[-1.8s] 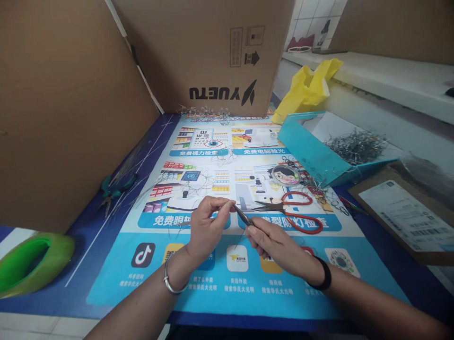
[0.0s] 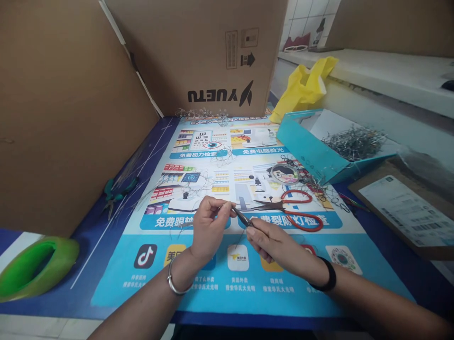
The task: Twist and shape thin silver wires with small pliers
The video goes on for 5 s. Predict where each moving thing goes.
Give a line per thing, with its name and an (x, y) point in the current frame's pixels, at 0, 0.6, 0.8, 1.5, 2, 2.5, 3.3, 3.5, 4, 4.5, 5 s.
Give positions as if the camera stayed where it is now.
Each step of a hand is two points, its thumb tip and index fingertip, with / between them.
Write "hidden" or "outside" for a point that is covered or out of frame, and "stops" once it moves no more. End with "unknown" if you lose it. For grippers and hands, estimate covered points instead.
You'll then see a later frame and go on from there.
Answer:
right hand: (246, 228)/(256, 242) (247, 229)/(253, 244) (246, 231)/(251, 246) (244, 228)/(250, 244) (245, 231)/(252, 250) (243, 236)/(252, 252) (246, 230)/(251, 246) (246, 229)/(250, 245) (246, 228)/(252, 244) (245, 230)/(255, 244) (246, 233)/(258, 245)

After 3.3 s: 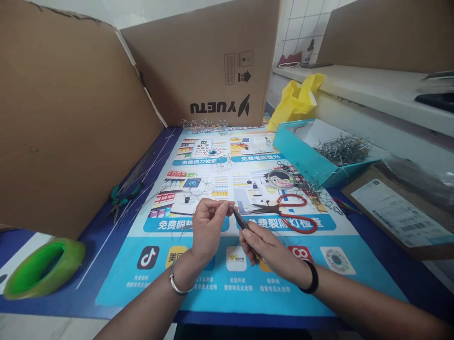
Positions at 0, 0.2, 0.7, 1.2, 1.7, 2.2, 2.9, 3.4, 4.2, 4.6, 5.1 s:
thin silver wire: (231, 207) (231, 208) (232, 208) (232, 209) (229, 213) (228, 217) (230, 214) (229, 212) (230, 207) (225, 215) (226, 217)
right hand: (243, 230)/(247, 245) (243, 228)/(247, 245) (242, 228)/(249, 244) (241, 229)/(251, 244) (243, 233)/(254, 245) (242, 235)/(255, 244) (244, 233)/(257, 241) (245, 232)/(255, 245) (245, 227)/(252, 240) (244, 234)/(251, 238) (244, 230)/(252, 227)

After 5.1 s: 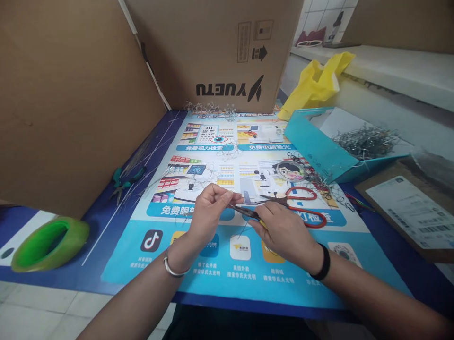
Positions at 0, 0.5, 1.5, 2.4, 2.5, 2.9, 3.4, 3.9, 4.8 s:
small pliers with yellow handles: (251, 214) (253, 213) (259, 208) (260, 208) (260, 208) (259, 207) (267, 199) (266, 202) (248, 216)
thin silver wire: (233, 206) (235, 203) (248, 213) (251, 215) (251, 214) (250, 216) (254, 212) (253, 215) (237, 200)
left hand: (233, 192)/(229, 196) (235, 192)/(238, 193) (246, 208)/(249, 210) (250, 208)/(251, 217) (250, 207)/(248, 215) (251, 207)/(249, 218) (250, 206)/(253, 212) (251, 214)/(249, 216) (233, 196)/(232, 197)
right hand: (250, 221)/(258, 218) (252, 219)/(256, 219) (250, 219)/(256, 221) (253, 217)/(257, 221) (254, 216)/(256, 221) (252, 220)/(256, 221) (258, 212)/(262, 214) (258, 213)/(262, 215) (250, 221)/(253, 236)

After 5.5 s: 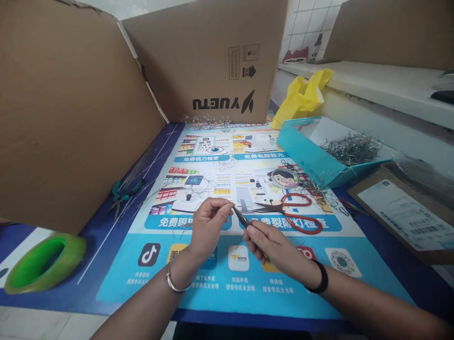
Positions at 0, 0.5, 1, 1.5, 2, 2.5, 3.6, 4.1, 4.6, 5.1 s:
small pliers with yellow handles: (245, 223) (246, 225) (250, 227) (252, 219) (252, 214) (259, 211) (225, 188) (224, 193) (227, 192) (229, 198)
thin silver wire: (233, 207) (232, 211) (230, 213) (230, 205) (230, 205) (241, 219) (189, 185) (199, 206) stops
left hand: (230, 206)/(229, 206) (229, 206)/(228, 209) (229, 206)/(226, 211) (226, 200)/(223, 204) (226, 204)/(227, 209) (237, 224)/(242, 223) (187, 185)/(187, 187) (193, 206)/(193, 210) stops
right hand: (247, 226)/(249, 243) (245, 230)/(256, 246) (246, 231)/(256, 240) (251, 225)/(260, 234) (252, 221)/(260, 231) (254, 218)/(260, 226) (226, 190)/(226, 192) (225, 197)/(223, 194) (227, 195)/(226, 194) (230, 199)/(232, 200)

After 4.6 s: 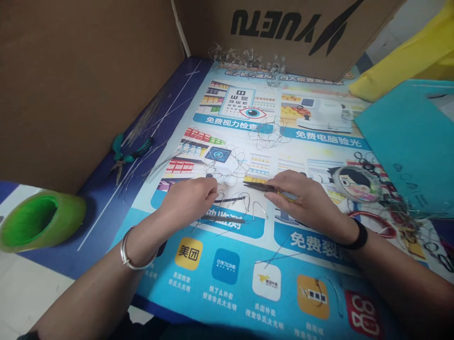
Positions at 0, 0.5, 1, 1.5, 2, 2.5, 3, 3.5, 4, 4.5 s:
small pliers with yellow handles: (266, 188) (266, 195) (265, 197) (265, 197) (261, 198) (265, 201) (250, 220) (246, 219) (247, 224) (246, 230)
thin silver wire: (218, 194) (217, 193) (217, 192) (217, 192) (221, 192) (228, 199) (226, 196) stops
left hand: (212, 192)/(210, 197) (211, 192)/(209, 197) (211, 193)/(210, 197) (212, 193)/(210, 197) (216, 193)/(213, 195) (222, 199)/(219, 203) stops
right hand: (268, 194)/(262, 188) (270, 199)/(267, 197) (267, 200)/(266, 197) (268, 201)/(267, 196) (265, 203)/(267, 197) (272, 205)/(278, 202) (258, 226)/(259, 215) (252, 226)/(258, 221) (253, 230)/(257, 223) (252, 235)/(256, 227)

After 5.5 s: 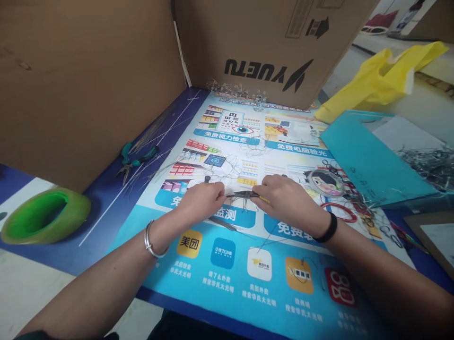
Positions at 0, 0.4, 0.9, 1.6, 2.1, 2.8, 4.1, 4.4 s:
small pliers with yellow handles: (250, 195) (252, 198) (254, 199) (254, 203) stops
thin silver wire: (226, 194) (230, 198) (229, 195) (230, 188) (233, 190) (234, 188) (233, 187) (227, 180)
left hand: (222, 196)/(220, 200) (225, 199)/(222, 202) (225, 195)/(224, 197) (225, 189)/(227, 187) (227, 191)/(227, 191) (227, 191)/(229, 189) (227, 190)/(228, 189) (222, 183)/(224, 177)
right hand: (254, 197)/(260, 197) (258, 202)/(262, 201) (258, 203)/(261, 202) (258, 207)/(259, 205) (258, 208)/(260, 206) (258, 209)/(263, 206) stops

